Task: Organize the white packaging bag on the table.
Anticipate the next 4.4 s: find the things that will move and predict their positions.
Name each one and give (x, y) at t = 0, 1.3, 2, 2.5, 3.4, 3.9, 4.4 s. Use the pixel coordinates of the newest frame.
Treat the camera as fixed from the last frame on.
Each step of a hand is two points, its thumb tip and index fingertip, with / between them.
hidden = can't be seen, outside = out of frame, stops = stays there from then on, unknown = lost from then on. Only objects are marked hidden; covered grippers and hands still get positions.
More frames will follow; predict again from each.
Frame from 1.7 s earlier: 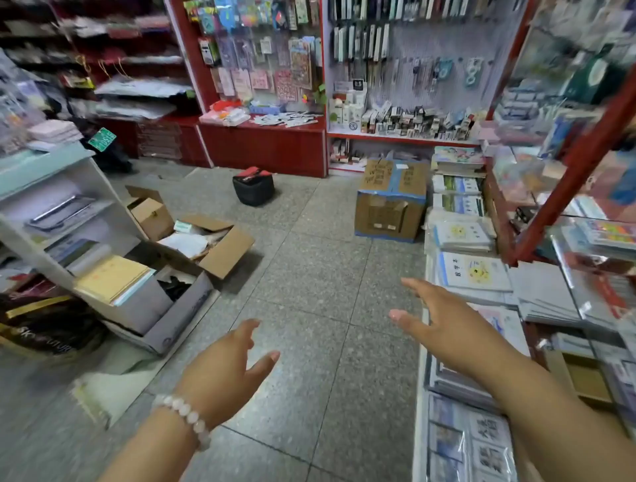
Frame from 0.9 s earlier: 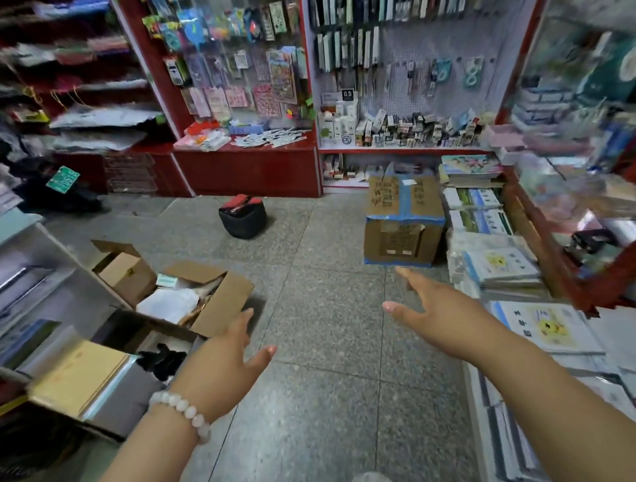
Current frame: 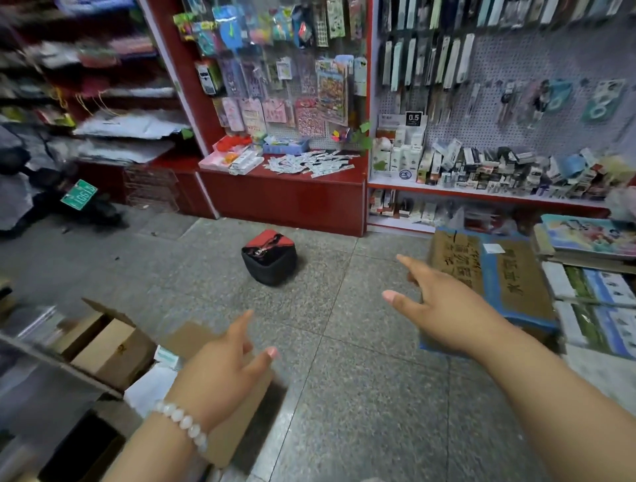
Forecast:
left hand: (273, 343)/(249, 299) (275, 131)/(262, 121) (267, 105)/(261, 99) (270, 95)/(262, 89) (275, 124)/(276, 116) (285, 151)/(286, 142) (281, 153)/(280, 147)
right hand: (382, 291)/(397, 248) (314, 108)/(323, 101) (305, 96)/(312, 94) (302, 86)/(307, 85) (295, 113)/(307, 113) (303, 147)/(313, 142) (310, 154)/(320, 151)

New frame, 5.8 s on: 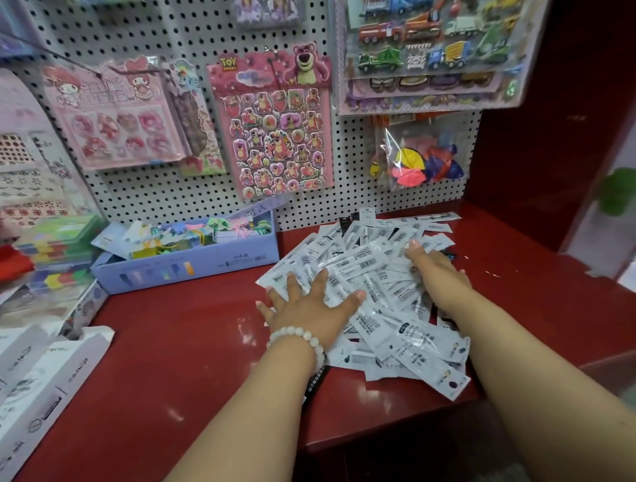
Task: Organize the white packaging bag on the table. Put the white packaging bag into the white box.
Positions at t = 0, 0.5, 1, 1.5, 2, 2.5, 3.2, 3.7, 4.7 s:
pile of white packaging bags: (373, 288) (388, 296) (376, 277) (383, 278) (386, 279) (392, 284) (388, 277) (375, 281) (375, 281)
bunch of white packaging bags: hidden hidden hidden hidden hidden hidden (368, 290) (344, 293) (307, 240)
long black packet with barcode: (316, 380) (319, 378) (319, 378) (319, 378) (324, 373) (329, 368) (318, 385) stops
left hand: (363, 293)/(326, 267) (357, 275)/(331, 259) (333, 251)/(342, 267) (320, 261)/(313, 266) (374, 263)/(358, 250) (342, 246)/(340, 242) (323, 276)/(331, 304) (309, 283)/(325, 306) (219, 299)/(228, 300)
right hand: (410, 235)/(409, 255) (416, 249)/(435, 230) (384, 312)/(393, 263) (420, 246)/(430, 242) (396, 254)/(407, 234) (412, 238)/(424, 235) (370, 275)/(389, 270) (342, 309)/(363, 302) (289, 251)/(296, 242)

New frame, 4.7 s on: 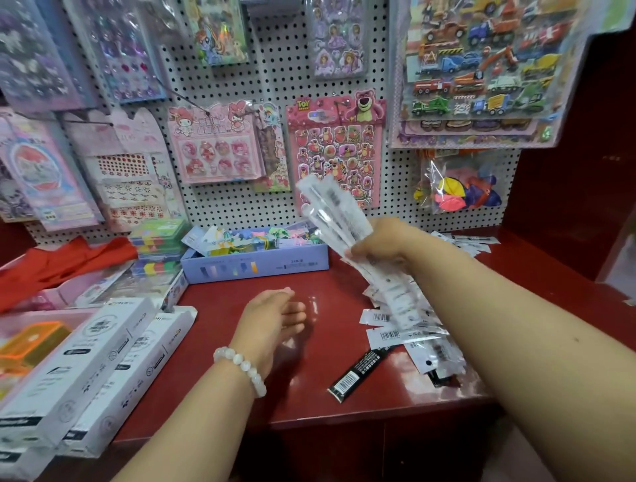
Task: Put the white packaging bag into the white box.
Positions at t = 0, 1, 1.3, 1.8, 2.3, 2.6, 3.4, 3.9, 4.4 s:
bunch of white packaging bags: (363, 248) (341, 271) (343, 283) (339, 309) (333, 324) (321, 328) (283, 309) (306, 309) (314, 307)
left hand: (291, 290)/(297, 292) (321, 292)/(320, 266) (341, 332)/(334, 304) (351, 340)/(359, 342) (357, 342)/(358, 338) (352, 336)/(348, 332) (305, 295)/(308, 292) (330, 318)/(328, 318) (338, 325)/(331, 318)
right hand: (348, 256)/(353, 250) (321, 275)/(322, 267) (326, 264)/(325, 261) (326, 262)/(329, 265) (330, 254)/(333, 247) (323, 225)/(313, 221) (302, 372)/(281, 266) (306, 286)/(336, 230) (296, 267)/(309, 240)

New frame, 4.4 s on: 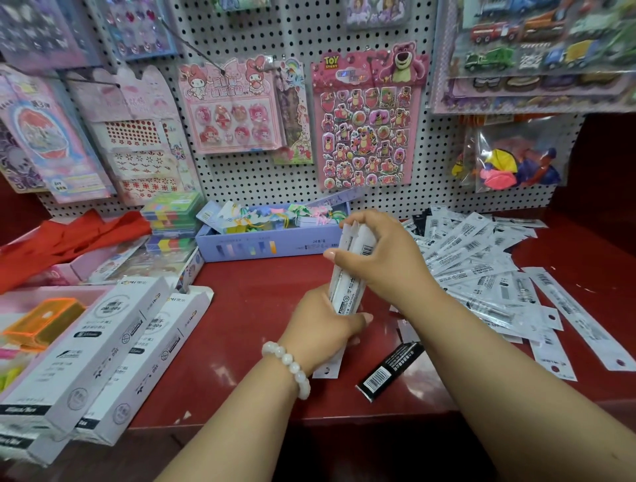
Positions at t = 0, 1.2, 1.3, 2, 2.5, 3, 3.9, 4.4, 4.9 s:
bunch of white packaging bags: (343, 295) (281, 299) (278, 296) (357, 228) (374, 141) (312, 199) hidden hidden hidden
long white cardboard box: (87, 356) (115, 313) (125, 308) (226, 264) (313, 271) (301, 279) (263, 266) (281, 238) (284, 233)
left hand: (369, 316)/(361, 308) (147, 314)/(111, 284) (141, 319)/(117, 286) (253, 238)/(210, 188) (330, 274)/(278, 202) (329, 282)/(268, 209) (309, 272)/(205, 214) (307, 254)/(253, 219) (310, 264)/(258, 239)
right hand: (324, 251)/(340, 220) (280, 280)/(281, 280) (279, 276)/(277, 277) (365, 203)/(361, 204) (383, 126)/(378, 131) (308, 222)/(310, 213) (377, 220)/(376, 224) (402, 233)/(404, 240) (404, 234)/(405, 242)

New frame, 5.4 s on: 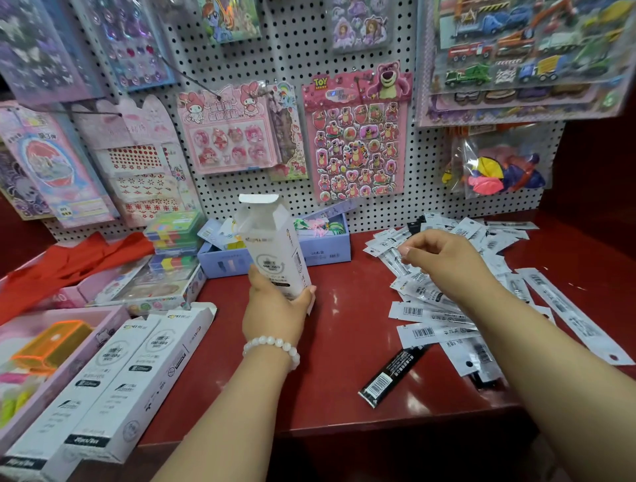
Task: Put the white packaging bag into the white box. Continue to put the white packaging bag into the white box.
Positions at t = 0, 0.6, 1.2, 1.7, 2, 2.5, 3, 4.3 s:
second bunch of white packaging bags: hidden hidden hidden hidden hidden (444, 306) (461, 317) (368, 338)
long white cardboard box: (275, 254) (278, 258) (292, 284) (295, 318) (287, 319) stops
left hand: (311, 286)/(253, 266) (319, 306)/(260, 284) (302, 305)/(269, 306) (295, 301)/(254, 311) (401, 318)/(377, 315) (414, 311)/(393, 294) (419, 265)/(433, 283) (360, 310)/(369, 313)
right hand: (399, 247)/(402, 256) (400, 251)/(404, 258) (396, 253)/(401, 260) (426, 250)/(429, 261) (465, 288)/(484, 282) (452, 325)/(461, 304) (425, 310)/(426, 286) (424, 308)/(436, 308)

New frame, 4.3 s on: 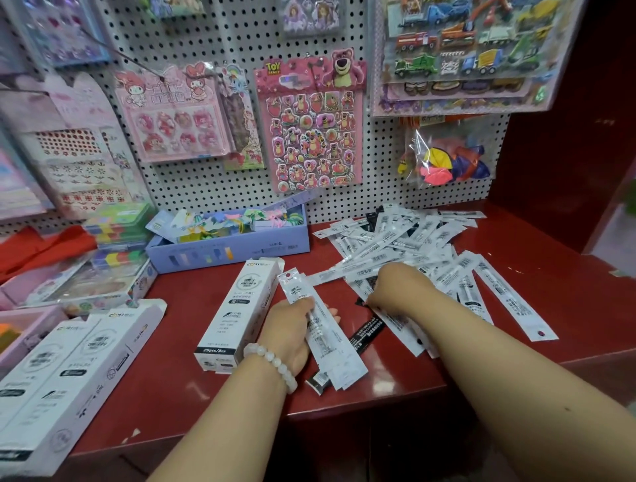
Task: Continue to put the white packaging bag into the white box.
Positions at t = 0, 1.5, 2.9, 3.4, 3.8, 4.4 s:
second bunch of white packaging bags: (322, 328) (312, 268) (339, 245) (320, 154) (281, 156) (228, 211)
long white cardboard box: (240, 312) (240, 312) (256, 284) (233, 258) (212, 270) (219, 281)
left hand: (314, 301)/(323, 303) (320, 257)/(312, 247) (267, 281)/(248, 236) (250, 277)/(207, 221) (244, 296)/(182, 238) (248, 295)/(184, 234)
right hand: (377, 296)/(387, 296) (310, 249)/(315, 246) (334, 234)/(334, 243) (323, 139)/(319, 154) (260, 165)/(256, 178) (212, 236)/(214, 228)

